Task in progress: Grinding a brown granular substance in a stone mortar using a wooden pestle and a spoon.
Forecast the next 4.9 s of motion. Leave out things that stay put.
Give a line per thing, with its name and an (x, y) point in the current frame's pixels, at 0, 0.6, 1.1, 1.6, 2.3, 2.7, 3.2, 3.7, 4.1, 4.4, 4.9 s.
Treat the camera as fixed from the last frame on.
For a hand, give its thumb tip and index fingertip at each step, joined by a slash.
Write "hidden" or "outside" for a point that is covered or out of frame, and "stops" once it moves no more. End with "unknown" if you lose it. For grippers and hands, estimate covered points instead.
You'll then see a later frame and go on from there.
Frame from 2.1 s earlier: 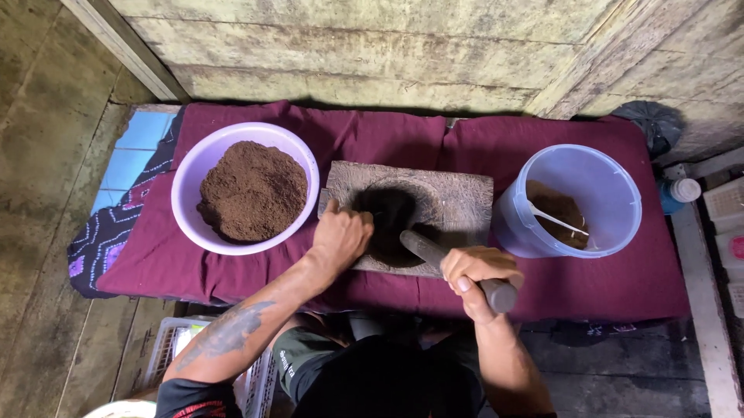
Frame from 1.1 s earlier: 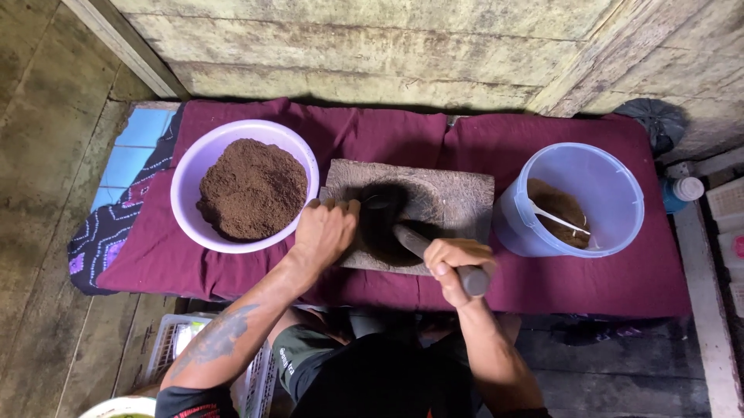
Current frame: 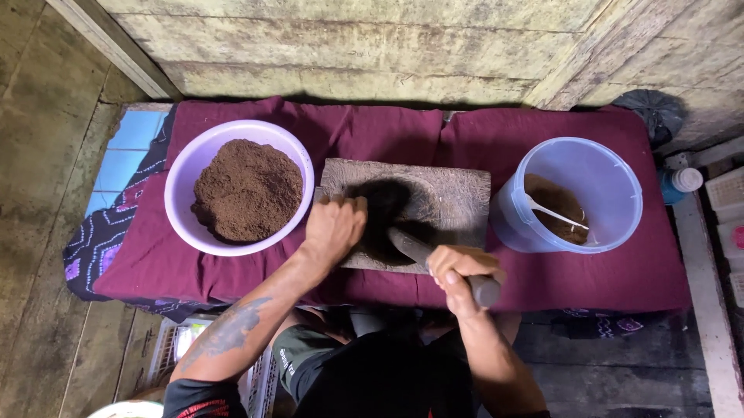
dark wooden pestle: (436, 260) (454, 263) (432, 255) (452, 255) (441, 257) (460, 255) (439, 248) (451, 267) (415, 256) (445, 262) (416, 254)
metal spoon: (367, 218) (371, 231) (361, 206) hidden hidden (377, 232) (362, 243) (378, 223) (364, 205) (375, 219) (365, 224)
left hand: (358, 221)/(353, 223) (357, 234)/(358, 236) (347, 218)/(352, 212) (363, 230)/(360, 236) (361, 219)/(361, 217) (363, 233)/(362, 237) (337, 242)/(340, 249) (362, 230)/(360, 228) (351, 213)/(353, 211) (363, 225)/(363, 224) (349, 238)/(352, 233)
right hand: (440, 272)/(446, 291) (456, 273)/(465, 292) (437, 264)/(445, 281) (468, 252)/(476, 272) (447, 264)/(455, 283) (467, 264)/(475, 283) (442, 244)/(448, 265) (460, 281)/(470, 300) (409, 261)/(419, 280) (454, 277)/(460, 295) (407, 269)/(419, 285)

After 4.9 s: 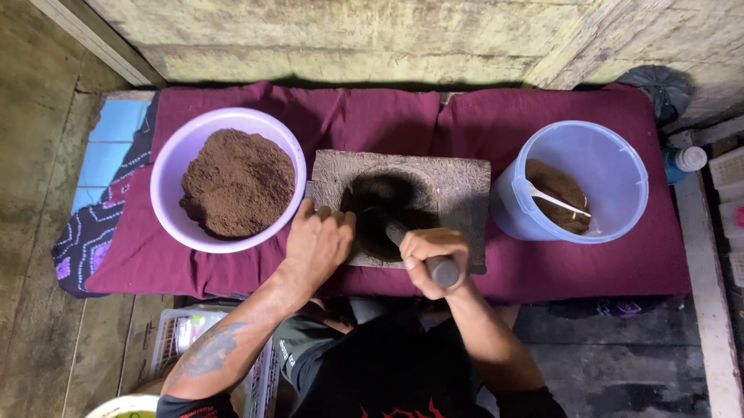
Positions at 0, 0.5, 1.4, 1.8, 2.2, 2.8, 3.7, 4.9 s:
dark wooden pestle: (415, 247) (444, 255) (407, 246) (446, 253) (438, 261) (428, 260) (419, 238) (421, 260)
metal spoon: (362, 212) (371, 204) (352, 196) (372, 214) (366, 221) (372, 194) (358, 190) hidden
left hand: (345, 228)/(348, 222) (356, 213)/(355, 212) (338, 214)/(340, 215) (356, 217)/(353, 221) (352, 223)/(349, 231) (360, 203)/(361, 202) (344, 206)/(344, 205) (354, 208)/(350, 207)
right hand: (405, 264)/(418, 279) (448, 280)/(455, 292) (393, 258)/(408, 272) (450, 272)/(456, 286) (438, 277)/(444, 292) (429, 277)/(436, 292) (416, 245)/(425, 264) (411, 271)/(423, 288)

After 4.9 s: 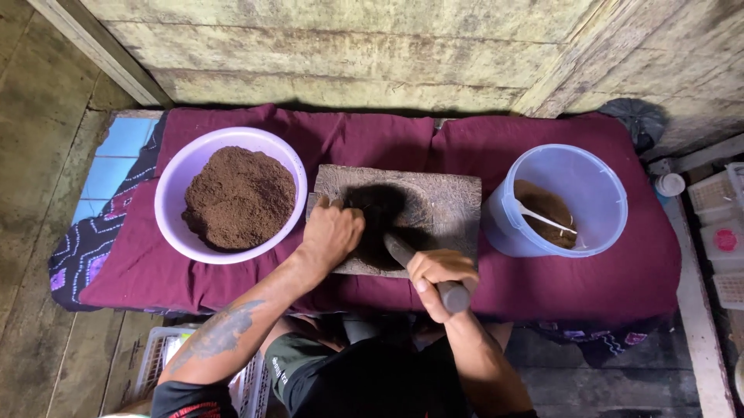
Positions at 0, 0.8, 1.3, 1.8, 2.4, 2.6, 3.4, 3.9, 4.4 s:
dark wooden pestle: (420, 266) (403, 261) (441, 264) (430, 265) (439, 265) (435, 267) (444, 270) (432, 256) (387, 270)
metal spoon: hidden (359, 211) (357, 219) (356, 228) hidden hidden (365, 226) (369, 230) (374, 234)
left hand: (354, 222)/(350, 222) (350, 224)/(344, 227) (362, 227)/(361, 225) (345, 230)/(337, 238) (355, 229)/(351, 233) (353, 232)/(348, 238) (354, 232)/(351, 238) (347, 242)/(341, 238) (385, 243)/(385, 234)
right hand: (411, 276)/(422, 293) (387, 271)/(401, 286) (441, 282)/(450, 297) (419, 276)/(432, 291) (446, 268)/(453, 290) (436, 266)/(446, 291) (461, 273)/(466, 293) (434, 254)/(439, 276) (354, 298)/(378, 289)

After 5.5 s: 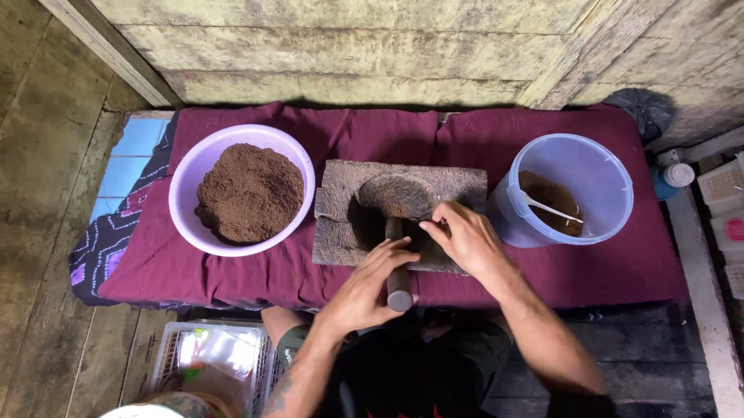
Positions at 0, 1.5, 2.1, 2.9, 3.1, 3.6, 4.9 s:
dark wooden pestle: (396, 259) (351, 220) (343, 235) (330, 231) (353, 223) (343, 228) (319, 249)
metal spoon: (425, 221) (421, 235) (426, 195) (419, 224) (431, 220) (427, 231) (414, 213)
left hand: (406, 303)/(418, 264) (356, 204)/(354, 220) (346, 228)/(340, 242) (333, 236)/(329, 252) (368, 219)/(359, 231) (355, 218)/(349, 237) (313, 257)/(310, 268)
right hand: (428, 221)/(436, 221) (444, 243)/(434, 236) (448, 214)/(440, 206) (440, 232)/(429, 223) (459, 233)/(450, 229) (452, 236)/(443, 236) (427, 219)/(419, 216)

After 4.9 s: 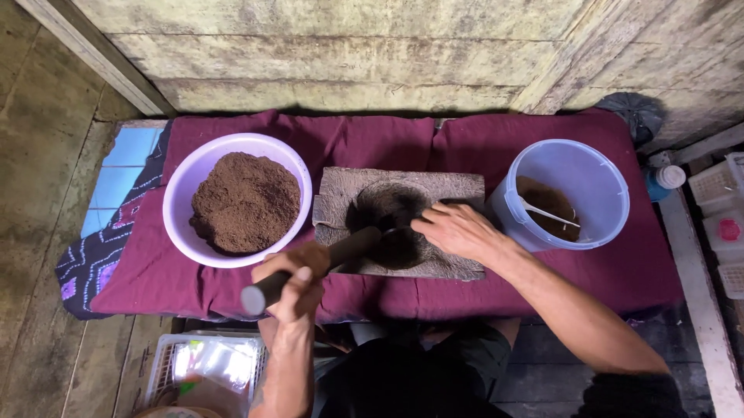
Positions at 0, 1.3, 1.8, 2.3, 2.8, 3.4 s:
dark wooden pestle: (319, 264) (312, 261) (364, 242) (317, 260) (356, 233) (325, 260)
metal spoon: (413, 222) (413, 220) (415, 204) (411, 232) (424, 207) (414, 237)
left hand: (313, 273)/(310, 283) (310, 277)/(309, 290) (388, 241)/(375, 258) (315, 282)/(312, 295) (376, 228)/(367, 245) (323, 274)/(319, 288)
right hand: (426, 228)/(418, 225) (433, 232)/(428, 224) (440, 215)/(430, 208) (427, 233)/(426, 235) (449, 221)/(439, 216) (427, 235)/(431, 241)

